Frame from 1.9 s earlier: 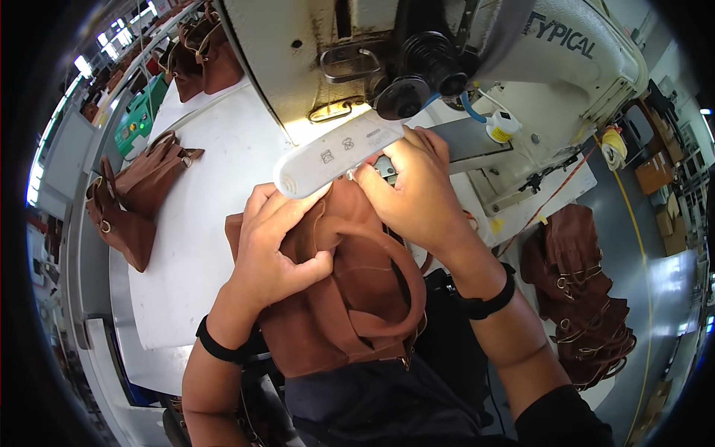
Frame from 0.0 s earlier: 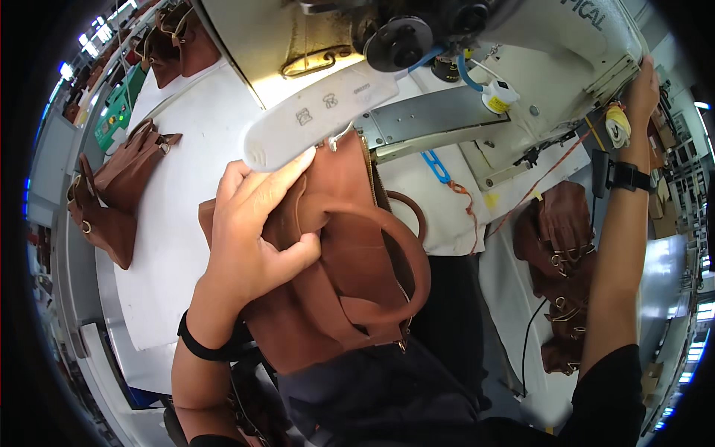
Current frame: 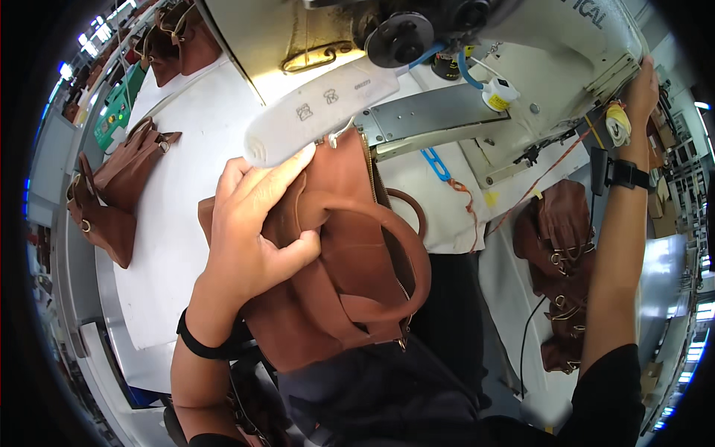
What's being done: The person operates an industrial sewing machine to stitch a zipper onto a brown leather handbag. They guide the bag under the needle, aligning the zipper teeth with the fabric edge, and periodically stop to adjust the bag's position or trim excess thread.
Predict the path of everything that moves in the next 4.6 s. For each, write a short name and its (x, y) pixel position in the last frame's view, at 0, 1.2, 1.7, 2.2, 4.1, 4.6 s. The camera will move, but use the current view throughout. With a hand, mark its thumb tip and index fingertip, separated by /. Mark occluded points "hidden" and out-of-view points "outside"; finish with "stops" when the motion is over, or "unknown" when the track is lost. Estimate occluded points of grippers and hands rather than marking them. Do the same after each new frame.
brown leather handbag with zipper: (324, 268) (327, 265) (322, 269) (317, 247) (237, 177) (238, 167)
left hand: (299, 229)/(306, 152) (290, 236)/(303, 155) (301, 237)/(304, 156) (340, 289)/(287, 213) (335, 173)/(327, 156) (341, 187)/(324, 154)

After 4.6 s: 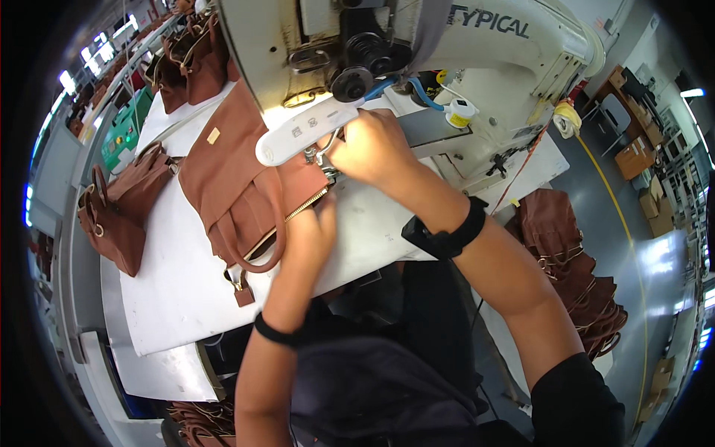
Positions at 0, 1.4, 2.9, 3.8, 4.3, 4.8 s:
brown leather handbag with zipper: (244, 184) (267, 168) (266, 171) (226, 168) (226, 161) (223, 157)
left hand: (331, 202)/(316, 173) (285, 196)/(299, 178) (281, 204)/(299, 183) (292, 194)/(302, 177) (293, 183)/(302, 171) (290, 181)/(300, 169)
right hand: (319, 139)/(335, 135) (325, 148)/(348, 132) (312, 189)/(302, 195) (316, 177)/(304, 189) (328, 211)/(323, 226) (329, 227)/(327, 239)

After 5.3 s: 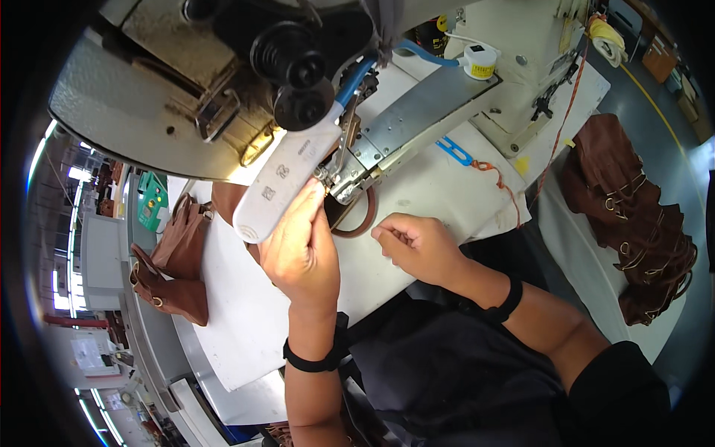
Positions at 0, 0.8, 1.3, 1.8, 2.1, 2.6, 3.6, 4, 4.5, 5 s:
brown leather handbag with zipper: (235, 212) (289, 252) (317, 283) (346, 296) (354, 305) (355, 305) (351, 299) (351, 300) (341, 293) (344, 289)
left hand: (315, 203)/(317, 188) (314, 179)/(306, 169) (311, 184)/(310, 204) (316, 198)/(321, 203) (318, 203)/(325, 192) (317, 189)/(324, 190) (321, 190)/(327, 191) (323, 191)/(328, 182) (309, 181)/(318, 161) (320, 160)/(330, 155)
right hand: (378, 236)/(378, 238) (356, 183)/(342, 190) (335, 162)/(333, 176) (371, 190)/(366, 179) (360, 226)/(365, 243) (356, 212)/(349, 223) (367, 230)/(361, 228) (369, 231)/(362, 225) (364, 210)/(358, 206) (369, 201)/(360, 193)

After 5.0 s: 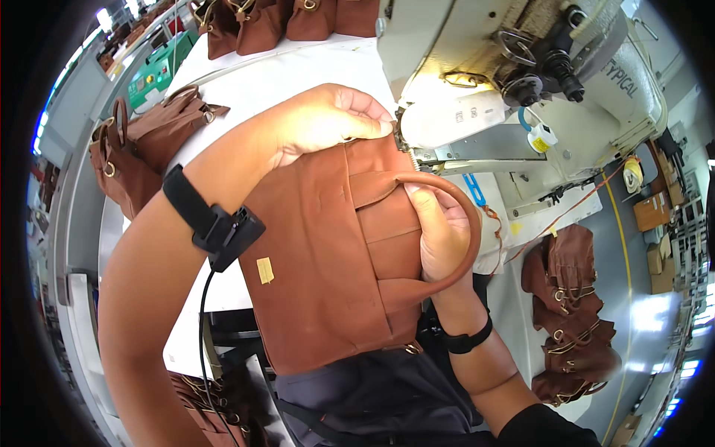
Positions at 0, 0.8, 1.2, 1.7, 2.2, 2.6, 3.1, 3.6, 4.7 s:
brown leather handbag with zipper: (335, 257) (361, 275) (363, 268) (372, 262) (385, 264) (396, 256) (359, 236) (348, 230) (331, 198)
left hand: (387, 128)/(389, 130) (349, 184)/(350, 159) (403, 335)/(422, 317) (400, 330)/(415, 324) (401, 317)/(391, 262) (387, 319)/(369, 268) (440, 353)/(420, 296) (435, 338)/(417, 281) (419, 276)/(404, 216)
right hand: (411, 186)/(401, 176) (430, 308)/(423, 310) (434, 303)/(417, 317) (418, 316)/(425, 335) (417, 317)/(419, 336) (430, 321)/(430, 345) (431, 336)/(437, 356) (425, 322)/(431, 343) (417, 256)/(416, 286)

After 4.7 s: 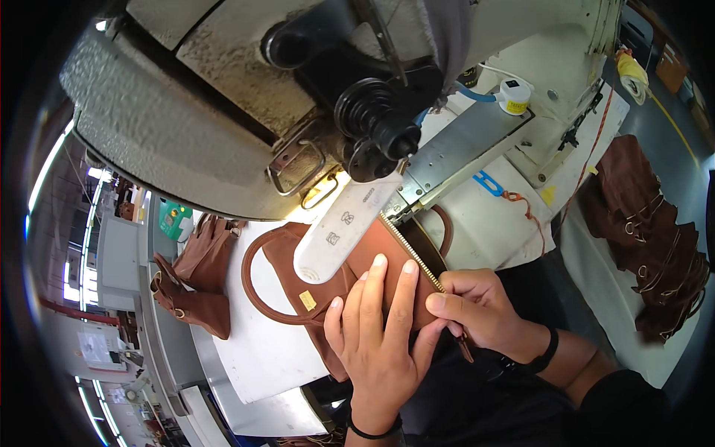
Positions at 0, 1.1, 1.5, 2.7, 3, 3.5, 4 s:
brown leather handbag with zipper: (335, 285) (295, 267) (294, 241) (289, 267) (287, 263) (286, 261) (285, 267)
left hand: (443, 314)/(406, 268) (382, 255)/(368, 231) (402, 263)/(368, 234) (365, 245)/(369, 234) (360, 232)/(359, 221) stops
right hand: (431, 300)/(445, 322) (385, 230)/(387, 256) (389, 216)/(382, 240) (388, 229)/(383, 237) (388, 220)/(381, 231) (415, 211)/(418, 203) (430, 185)/(426, 179)

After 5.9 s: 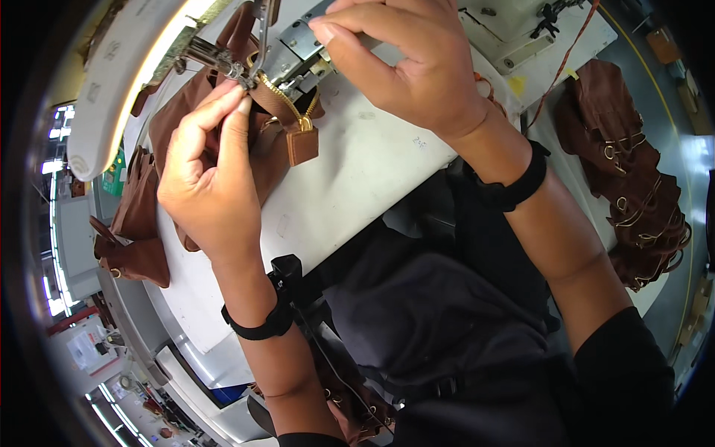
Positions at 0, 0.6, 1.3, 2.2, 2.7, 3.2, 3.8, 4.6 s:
brown leather handbag with zipper: (223, 140) (239, 159) (202, 199) (274, 233) (312, 227) (325, 230) (326, 245) (330, 235)
left hand: (240, 104)/(236, 90) (219, 123)/(223, 102) (241, 100)/(260, 88) (276, 117)/(275, 87) (268, 117)/(267, 126) (250, 138)/(257, 128) (267, 134)/(256, 137) (290, 139)/(271, 128)
right hand: (338, 33)/(337, 21) (312, 152)/(315, 107) (305, 105)/(315, 135) (303, 48)/(323, 49) (293, 34)/(306, 35) (348, 139)/(341, 116) (297, 130)/(281, 137) (300, 101)/(316, 121)

